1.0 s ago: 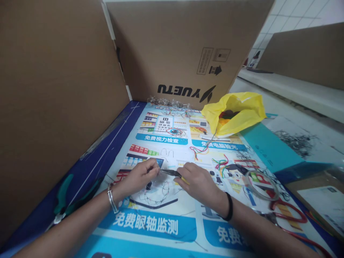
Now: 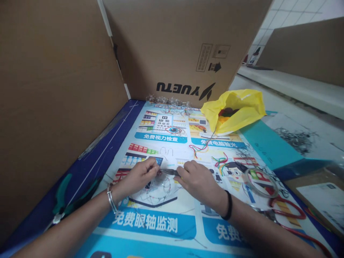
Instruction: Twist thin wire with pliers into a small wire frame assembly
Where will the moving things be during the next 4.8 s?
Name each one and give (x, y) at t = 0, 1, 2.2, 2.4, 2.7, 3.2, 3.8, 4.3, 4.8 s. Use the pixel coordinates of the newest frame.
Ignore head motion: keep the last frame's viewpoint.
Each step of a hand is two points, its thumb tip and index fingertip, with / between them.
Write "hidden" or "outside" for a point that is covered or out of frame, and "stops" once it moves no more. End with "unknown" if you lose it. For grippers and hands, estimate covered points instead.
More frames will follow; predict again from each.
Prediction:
left hand: (158, 167)/(155, 174) (159, 169)/(159, 175) (158, 168)/(153, 173) (159, 166)/(154, 170) (160, 167)/(159, 170) (161, 168)/(160, 173) (161, 170)/(159, 175) (162, 174)/(160, 174) (160, 174)/(157, 175)

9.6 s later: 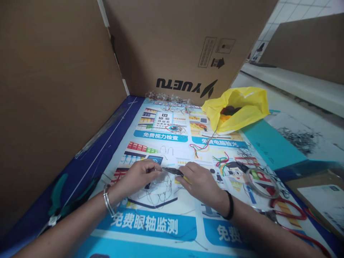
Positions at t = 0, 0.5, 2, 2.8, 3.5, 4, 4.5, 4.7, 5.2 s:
left hand: (161, 172)/(162, 176) (160, 173)/(162, 178) (158, 175)/(159, 181) (157, 177)/(158, 183) (156, 176)/(156, 182) (158, 176)/(156, 181) (157, 179)/(155, 183) (158, 179)/(158, 184) (158, 178)/(158, 183)

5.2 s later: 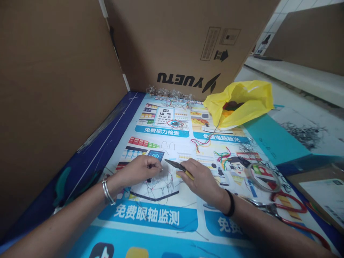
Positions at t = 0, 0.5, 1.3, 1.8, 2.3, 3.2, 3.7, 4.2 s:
yellow-handled needle-nose pliers: (180, 167) (180, 167) (178, 170) (176, 172) (174, 171) (174, 171) (178, 169) (175, 171)
right hand: (179, 173)/(179, 169) (178, 173)/(180, 169) (181, 176)/(182, 168) (186, 170)/(180, 167) (186, 170)/(178, 167) (183, 168)/(179, 165) (182, 174)/(181, 165) (184, 169)/(180, 166)

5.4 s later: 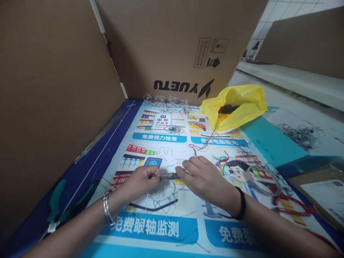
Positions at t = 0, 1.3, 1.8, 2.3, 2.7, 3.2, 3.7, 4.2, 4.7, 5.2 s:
yellow-handled needle-nose pliers: (173, 176) (186, 175) (184, 171) (182, 179) (178, 178) (175, 181) stops
left hand: (158, 180)/(157, 183) (158, 179)/(157, 183) (157, 183)/(159, 186) (157, 181)/(158, 185) (157, 183)/(157, 188) (157, 185)/(157, 190) (157, 185)/(156, 190) (158, 185)/(156, 190) stops
right hand: (183, 175)/(178, 170) (189, 181)/(186, 174) (187, 176)/(186, 170) (189, 180)/(186, 174) (186, 177)/(182, 173) (184, 178)/(179, 175) (184, 178)/(181, 176) (184, 179)/(185, 181) (184, 179)/(184, 179) (185, 180)/(182, 179)

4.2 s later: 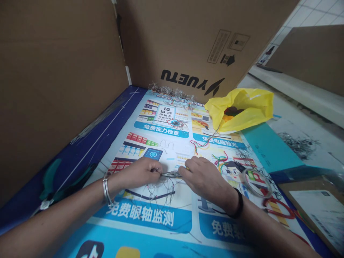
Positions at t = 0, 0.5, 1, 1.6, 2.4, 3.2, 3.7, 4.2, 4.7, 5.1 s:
yellow-handled needle-nose pliers: (176, 174) (176, 175) (176, 176) (178, 174) (179, 174) (178, 174) (185, 175) (178, 173) stops
left hand: (157, 176)/(155, 181) (159, 178)/(155, 182) (158, 177)/(153, 182) (158, 173)/(157, 178) (161, 172)/(160, 176) (160, 172)/(160, 176) (159, 173)/(161, 176) (160, 176)/(159, 181) stops
right hand: (184, 173)/(185, 175) (184, 173)/(183, 173) (185, 174)/(182, 173) (183, 177)/(184, 177) (180, 179)/(181, 175) (180, 178)/(184, 176) (188, 179)/(186, 173) (184, 173)/(183, 171) (185, 172)/(183, 170) (181, 174)/(183, 174)

